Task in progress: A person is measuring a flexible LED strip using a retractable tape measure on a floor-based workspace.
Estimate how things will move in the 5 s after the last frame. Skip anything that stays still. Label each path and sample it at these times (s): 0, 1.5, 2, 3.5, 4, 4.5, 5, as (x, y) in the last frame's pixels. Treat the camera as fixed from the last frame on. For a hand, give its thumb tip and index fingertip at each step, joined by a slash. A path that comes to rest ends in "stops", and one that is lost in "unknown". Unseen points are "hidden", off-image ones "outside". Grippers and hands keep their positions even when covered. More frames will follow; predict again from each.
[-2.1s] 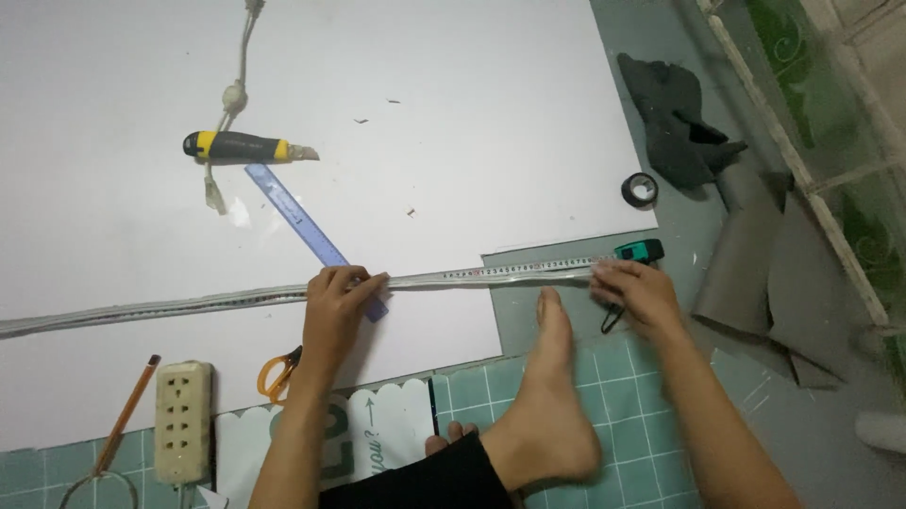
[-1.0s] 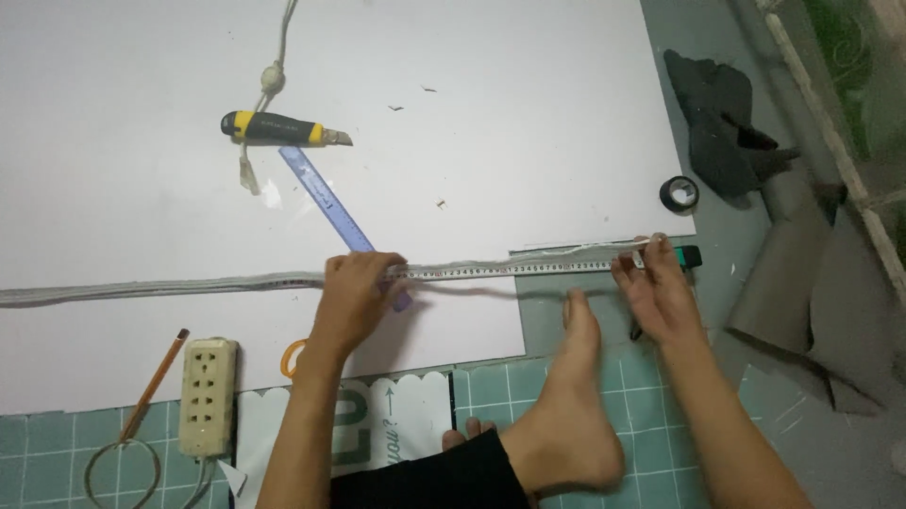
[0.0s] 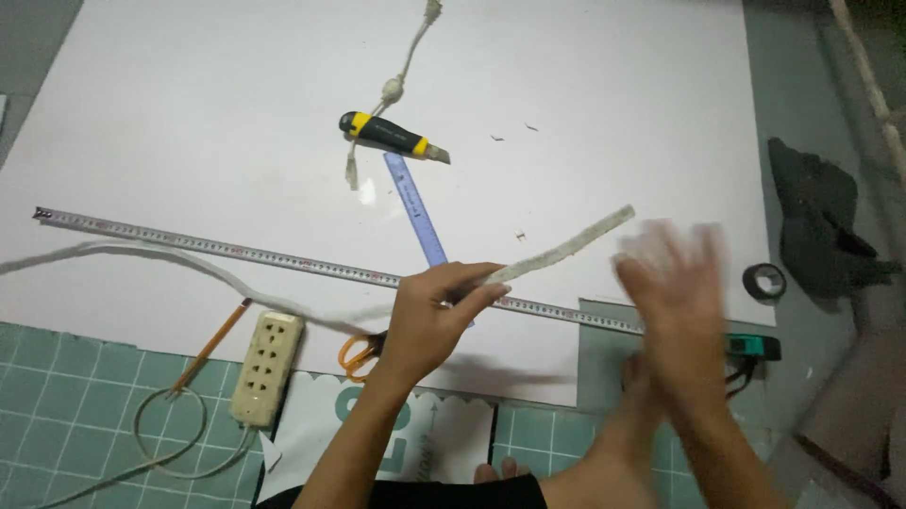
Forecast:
white flexible LED strip: (283, 305) (229, 296) (231, 297) (298, 291) (332, 294) (362, 297) (390, 282)
left hand: (504, 292)/(503, 268) (461, 276)/(459, 279) (481, 286)/(489, 275) (469, 298)/(478, 292) (462, 281)/(474, 272) (475, 280)/(468, 246) (461, 276)/(469, 266)
right hand: (634, 285)/(715, 234) (533, 283)/(516, 265) (539, 298)/(512, 277) (532, 318)/(500, 313) (524, 295)/(505, 280) (549, 254)/(535, 242) (522, 273)/(500, 264)

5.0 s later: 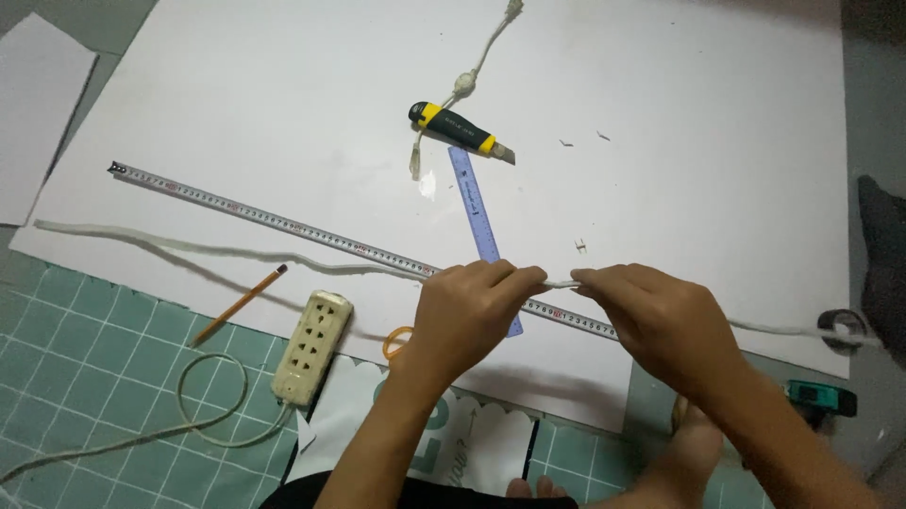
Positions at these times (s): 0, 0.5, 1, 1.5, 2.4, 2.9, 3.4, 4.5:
white flexible LED strip: (460, 280) (505, 278) (534, 295) (539, 293) (536, 284) (541, 292) (535, 292) (494, 307)
left hand: (535, 283)/(544, 274) (514, 290)/(511, 270) (512, 296)/(529, 287) (502, 294)/(513, 287) (499, 300)/(514, 288) (508, 296)/(514, 295) (484, 307)/(509, 291) (451, 320)/(437, 328)
right hand: (598, 288)/(576, 275) (634, 292)/(614, 278) (588, 305)/(557, 287) (596, 303)/(585, 279) (622, 294)/(580, 275) (589, 307)/(566, 285) (601, 301)/(576, 277) (793, 358)/(785, 346)

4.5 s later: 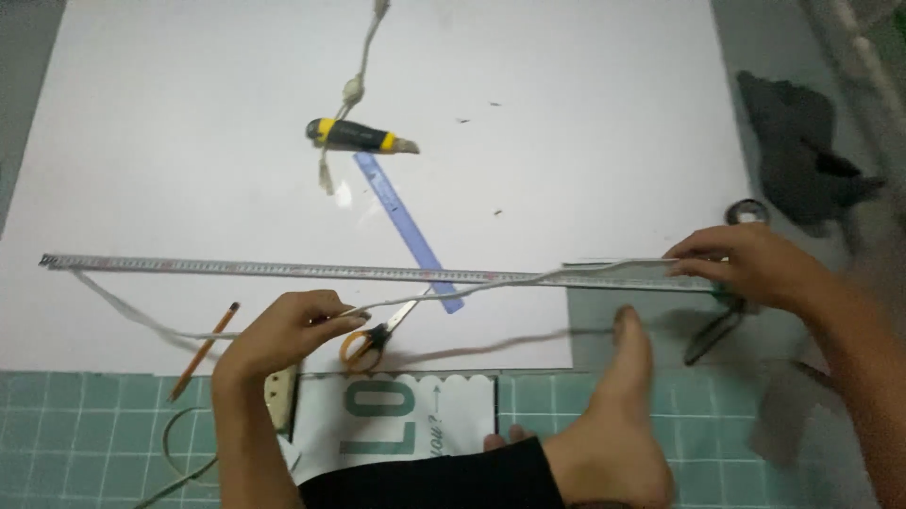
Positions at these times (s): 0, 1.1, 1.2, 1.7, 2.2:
white flexible LED strip: (403, 300) (375, 279) (375, 275) (387, 282) (398, 305)
left hand: (361, 323)/(353, 334) (472, 296)/(480, 271) (570, 322)/(577, 297) (607, 319)/(623, 304) (617, 321)/(628, 308)
right hand: (680, 275)/(674, 266) (680, 306)/(674, 314) (678, 306)/(673, 313) (675, 308)/(666, 315) (677, 313)/(662, 314)

